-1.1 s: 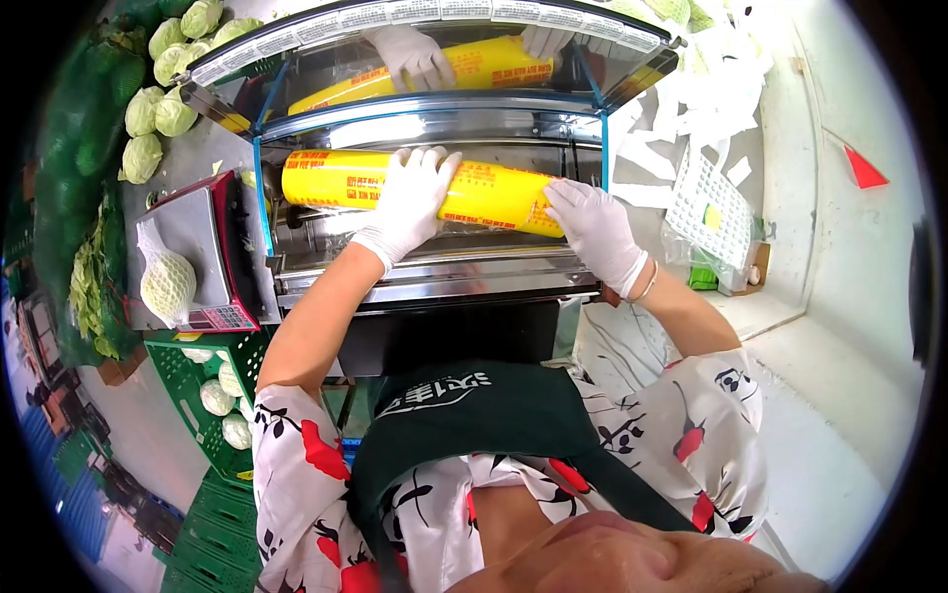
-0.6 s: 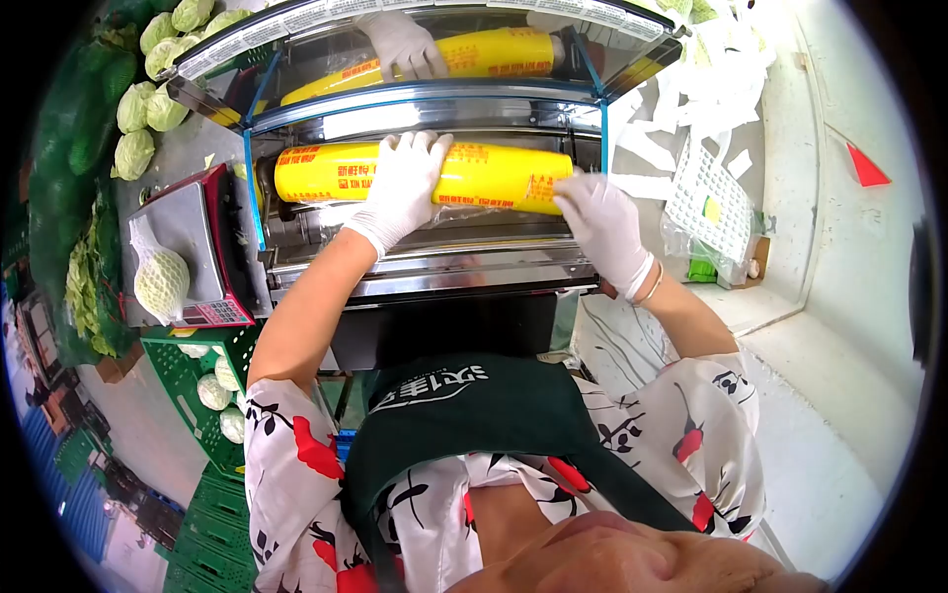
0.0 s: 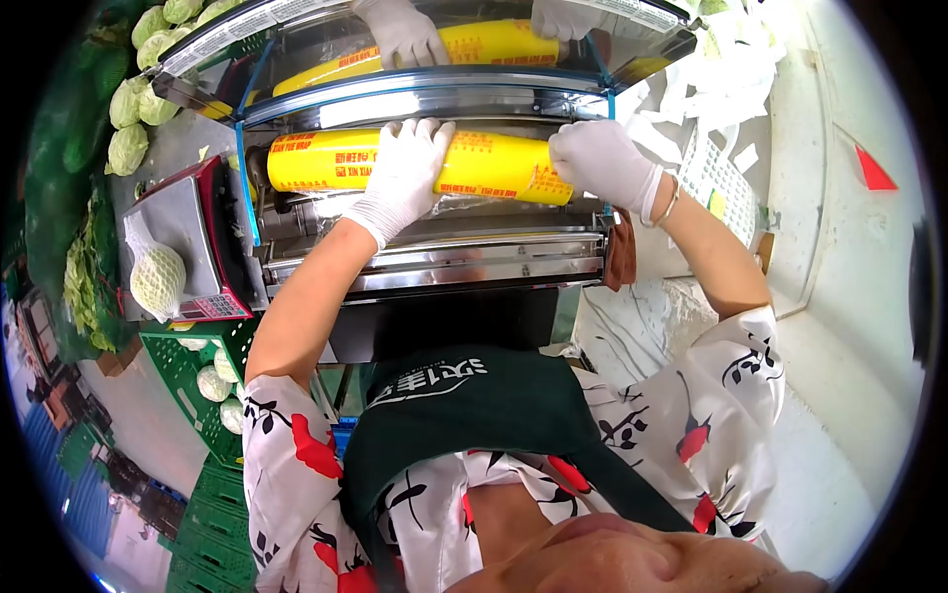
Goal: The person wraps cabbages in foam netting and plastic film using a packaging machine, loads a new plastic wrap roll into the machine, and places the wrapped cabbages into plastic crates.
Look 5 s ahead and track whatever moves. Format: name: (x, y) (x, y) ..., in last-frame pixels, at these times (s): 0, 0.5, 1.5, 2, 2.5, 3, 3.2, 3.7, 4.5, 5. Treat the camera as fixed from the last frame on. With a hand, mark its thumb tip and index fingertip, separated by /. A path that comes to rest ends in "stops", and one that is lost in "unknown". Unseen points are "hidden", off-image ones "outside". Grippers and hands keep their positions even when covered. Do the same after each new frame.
scrap of clear plastic film: hidden hidden hidden hidden hidden hidden hidden (442, 191) (442, 333) (433, 341)
left hand: (439, 185)/(449, 121) (439, 183)/(446, 122) (440, 178)/(445, 120) (441, 174)/(442, 112) (437, 176)/(438, 113) (458, 167)/(457, 113) (425, 157)/(416, 112) (363, 216)/(372, 202) (378, 376)/(379, 390) (423, 388)/(412, 382)
right hand: (565, 159)/(570, 157) (571, 174)/(572, 172) (569, 175)/(574, 155) (561, 216)/(568, 209) (557, 168)/(566, 170) (552, 154)/(557, 155) (558, 163)/(564, 161) (565, 168)/(562, 173) (539, 326)/(554, 338) (435, 367)/(449, 367)

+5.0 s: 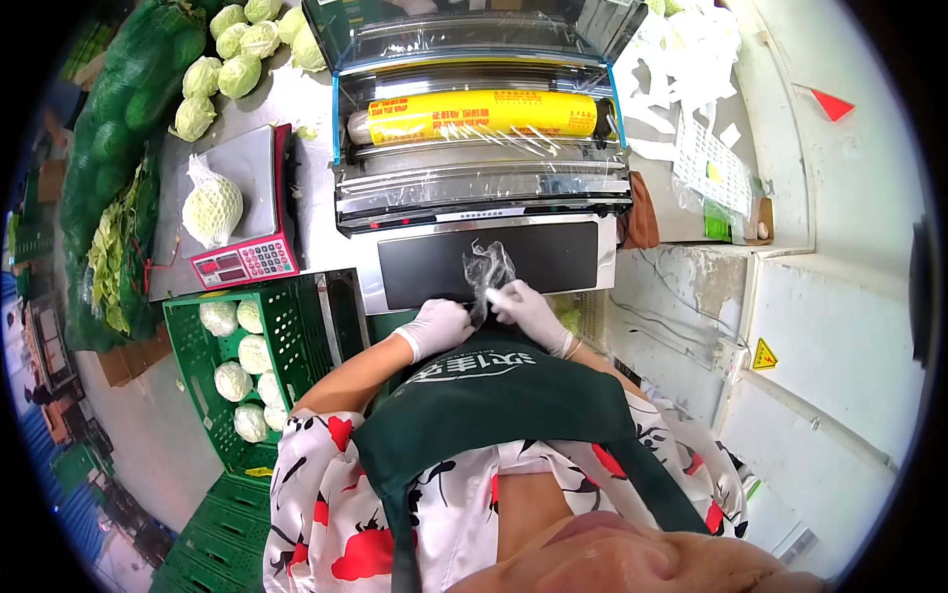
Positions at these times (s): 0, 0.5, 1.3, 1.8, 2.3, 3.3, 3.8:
cabbage in white foam net: (212, 209) (212, 209) (207, 203) (204, 214) (419, 71) (488, 87) (490, 84)
blue wrapping machine lid: (474, 24) (474, 24) (468, 49) (457, 99) (474, 112) stops
sheet of clear wrapping film: hidden hidden hidden hidden hidden (509, 222) (491, 102)
left hand: (476, 331)/(463, 330) (287, 232)/(271, 215) (228, 198)/(176, 215) (202, 213)/(192, 211) (435, 99)/(377, 72) (417, 264)/(437, 256) (480, 123)/(466, 54)
right hand: (492, 293)/(503, 302) (605, 345)/(616, 339) (520, 36)/(531, 23) (449, 55)/(460, 14) (456, 72)/(478, 36) (620, 237)/(610, 229) (510, 122)/(505, 55)

